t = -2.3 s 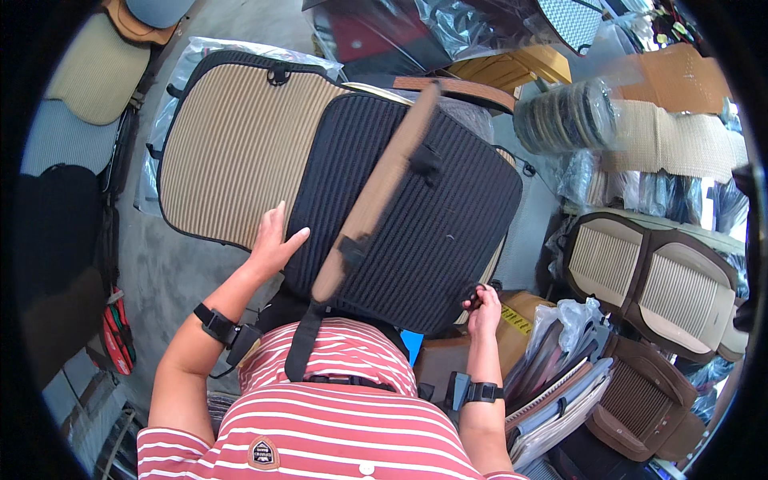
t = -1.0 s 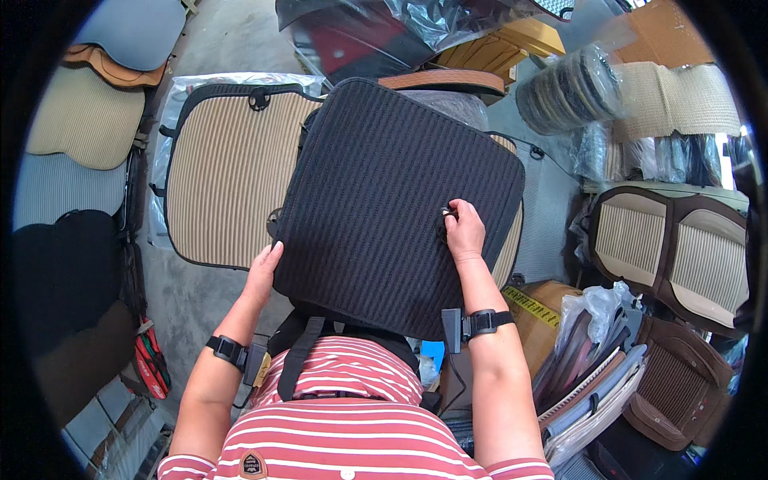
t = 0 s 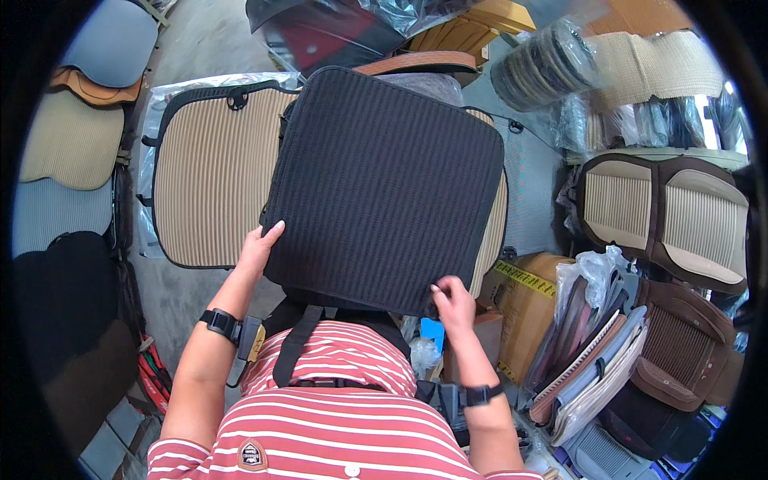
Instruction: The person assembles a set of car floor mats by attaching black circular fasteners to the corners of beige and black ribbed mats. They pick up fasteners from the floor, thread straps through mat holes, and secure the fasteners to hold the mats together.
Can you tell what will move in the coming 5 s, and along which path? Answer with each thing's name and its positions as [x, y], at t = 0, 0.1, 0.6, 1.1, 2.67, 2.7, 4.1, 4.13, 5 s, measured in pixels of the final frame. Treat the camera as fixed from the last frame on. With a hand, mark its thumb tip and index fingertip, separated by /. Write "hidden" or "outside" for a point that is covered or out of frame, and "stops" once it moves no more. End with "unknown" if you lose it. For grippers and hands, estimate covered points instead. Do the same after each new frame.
beige and black ribbed seat mat with round fasteners: [384, 192] [388, 192] [390, 191] [375, 195] [401, 200] [404, 201] hidden hidden hidden
long beige and black ribbed bench mat: [216, 180] [216, 180] [216, 180] [216, 180] [215, 185] [215, 185] [349, 203] [350, 204] [333, 209]
black round plastic fastener: [434, 292] [419, 271] [471, 233] [424, 270] hidden hidden hidden hidden hidden
left hand: [283, 223]/[287, 225] [283, 223]/[285, 224] [278, 226]/[282, 227] [268, 257]/[275, 260] [190, 248]/[195, 259] [186, 248]/[193, 258] [383, 321]/[393, 304] [383, 321]/[395, 302] [410, 318]/[422, 295]
right hand: [435, 289]/[442, 286] [417, 271]/[423, 262] [482, 224]/[484, 221] [425, 271]/[430, 262] [488, 284]/[486, 286] [489, 284]/[487, 287] [466, 283]/[478, 271] [466, 284]/[478, 270] [466, 286]/[477, 262]

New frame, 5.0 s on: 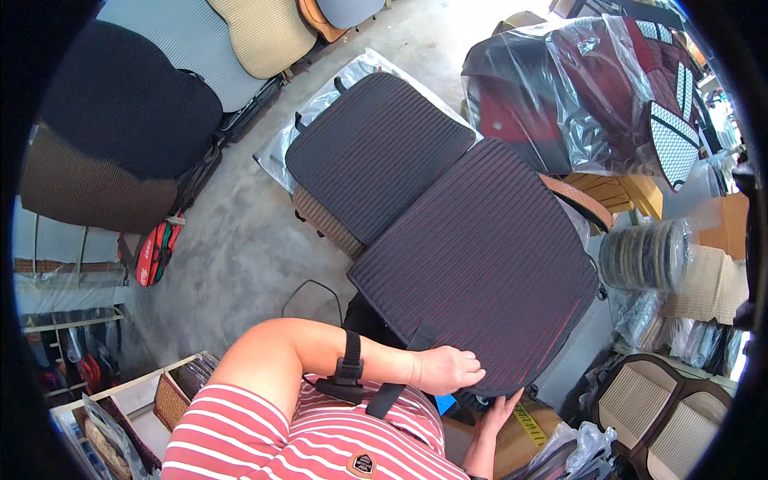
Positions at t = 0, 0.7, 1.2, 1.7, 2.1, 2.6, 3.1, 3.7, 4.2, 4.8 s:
beige and black ribbed seat mat with round fasteners: hidden hidden [586, 327] [582, 331] [561, 357] stops
long beige and black ribbed bench mat: [478, 264] [505, 272] [515, 275] [517, 275] [512, 275] [496, 270] [519, 282] [523, 286] [500, 274] [489, 268]
black round plastic fastener: hidden [483, 389] [482, 384] [495, 370] [491, 363] [480, 403] hidden hidden hidden hidden
left hand: [459, 384]/[482, 373] [407, 246]/[384, 215] [384, 237]/[386, 228] [379, 238]/[380, 226] [433, 317]/[457, 291] unknown
right hand: [502, 390]/[520, 378] [495, 382]/[518, 367] [494, 376]/[515, 353] [505, 368]/[523, 346] [500, 363]/[521, 359] [495, 401]/[495, 399] [515, 412]/[510, 410] [456, 386]/[464, 362] [519, 374]/[528, 375] [517, 375]/[526, 376]

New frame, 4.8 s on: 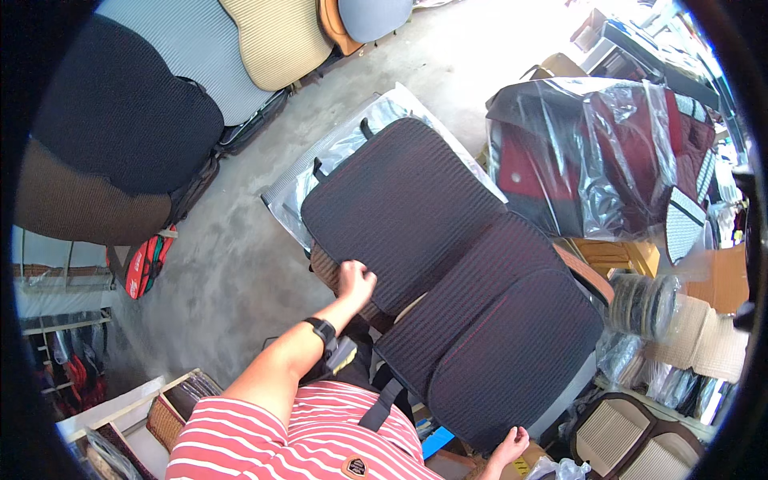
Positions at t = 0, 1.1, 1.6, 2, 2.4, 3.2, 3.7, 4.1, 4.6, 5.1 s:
beige and black ribbed seat mat with round fasteners: [555, 427] [555, 427] [555, 427] [555, 427] [555, 427] [555, 427] [555, 427] [555, 427] [555, 427] [495, 339]
long beige and black ribbed bench mat: [498, 336] [574, 353] [574, 353] [574, 353] [574, 353] [572, 405] [554, 417] [491, 330] [437, 251] [384, 229]
black-red and beige ribbed mat with straps: [398, 210] [489, 290] [502, 309] [522, 314] [503, 302] [447, 264] [452, 274] [433, 254] [323, 191] [292, 137]
left hand: [367, 275]/[357, 270] [441, 407]/[463, 401] [415, 318]/[416, 311] [477, 345]/[478, 323] [477, 336]/[488, 327] [423, 276]/[433, 269] [417, 272]/[419, 268] [397, 241]/[399, 238] [283, 160]/[285, 152] [240, 121]/[238, 116]
right hand: [514, 427]/[521, 427] [534, 390]/[528, 387] [532, 408]/[525, 402] [487, 398]/[485, 391] [451, 398]/[458, 381] outside/[542, 476] [544, 471]/[548, 472] [509, 405]/[513, 396] [390, 354]/[409, 318] [495, 417]/[511, 418]

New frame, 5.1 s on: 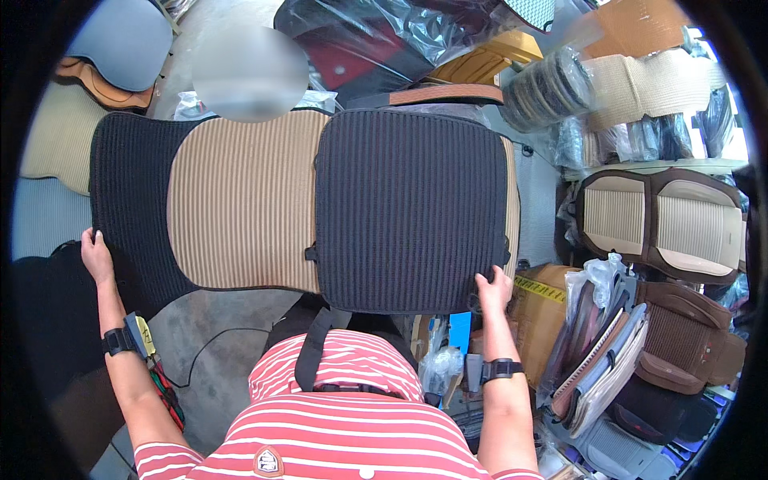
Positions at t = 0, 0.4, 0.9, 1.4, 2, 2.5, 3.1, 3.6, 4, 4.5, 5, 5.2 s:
beige and black ribbed seat mat with round fasteners: [410, 210] [407, 213] [381, 202] [339, 212] [265, 198] [199, 212] [212, 215] [223, 213] stops
beige and black ribbed seat mat with straps: hidden hidden [481, 213] [445, 210] [431, 212] [517, 223] [413, 195] [409, 196] [404, 195] stops
black-red and beige ribbed mat with straps: [134, 204] [190, 172] [223, 200] [223, 200] hidden hidden hidden hidden hidden hidden hidden hidden
left hand: [97, 231]/[95, 229] [197, 211]/[192, 208] [388, 240]/[388, 230] [307, 232]/[311, 227] [200, 206]/[209, 199] [139, 221]/[148, 217] [149, 240]/[153, 237] [320, 261]/[320, 248] [298, 268]/[288, 262] [301, 260]/[306, 249] [331, 184]/[329, 183] [329, 181]/[317, 182]
right hand: [479, 277]/[497, 267] [488, 288]/[501, 284] [395, 324]/[396, 300] [492, 273]/[503, 270] [502, 275]/[498, 273] [630, 316]/[632, 297] [376, 288]/[381, 278] [408, 270]/[425, 252] [408, 271]/[426, 254] stops

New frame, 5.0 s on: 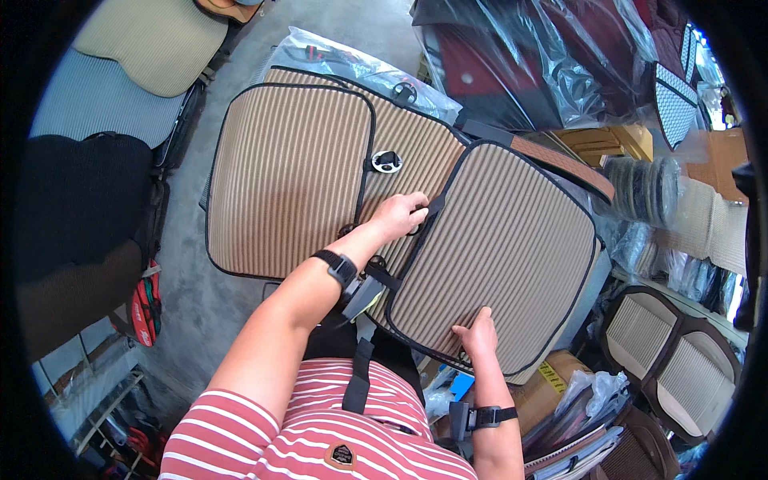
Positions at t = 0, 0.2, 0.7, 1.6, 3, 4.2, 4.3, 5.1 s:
black round plastic fastener: [466, 355] [466, 354] [465, 356] [410, 258] [390, 266] [388, 273] [390, 273] [385, 285]
silver-grey round fastener: [386, 162] [386, 162] [388, 161] [383, 202] [377, 200] [384, 215] [385, 215] [366, 238]
left hand: [427, 212]/[423, 208] [428, 211]/[413, 202] [374, 175]/[375, 159] [391, 209]/[394, 208] [367, 207]/[378, 192] [369, 219]/[381, 203] [371, 220]/[384, 205] [367, 238]/[374, 247]
right hand: [456, 329]/[481, 319] [457, 330]/[481, 319] [456, 333]/[480, 322] [413, 201]/[405, 215] [398, 211]/[400, 202] [409, 220]/[411, 205] [408, 221]/[411, 205] [393, 244]/[389, 245]

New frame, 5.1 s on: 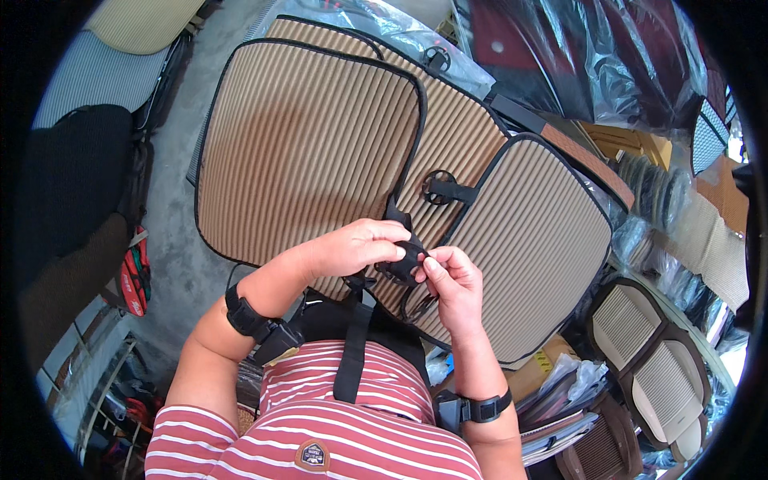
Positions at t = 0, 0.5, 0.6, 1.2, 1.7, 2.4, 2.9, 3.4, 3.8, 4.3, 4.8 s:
black round plastic fastener: [418, 302] [423, 309] [422, 309] [413, 300] [415, 303] [429, 288] [430, 294] [432, 300] [428, 297] [423, 294] [421, 292]
silver-grey round fastener: [406, 259] [408, 258] [407, 259] [414, 255] [410, 260] [437, 232] [445, 226] [449, 232] [453, 234] [446, 230] [445, 234]
left hand: [401, 251]/[406, 258] [406, 246]/[406, 251] [406, 244]/[410, 249] [419, 238]/[428, 244] [411, 244]/[424, 239] [411, 246]/[426, 217] [415, 241]/[429, 216] [424, 232]/[425, 231] [430, 233]/[425, 252] [411, 225]/[405, 253] [413, 227]/[423, 237]
right hand: [429, 258]/[424, 257] [416, 250]/[419, 256] [417, 247]/[419, 253] [434, 251]/[432, 246] [435, 248]/[428, 244] [464, 235]/[457, 235] [444, 231]/[444, 230] [447, 239]/[449, 237] [449, 247]/[455, 245] [441, 238]/[446, 233] [439, 247]/[444, 243]

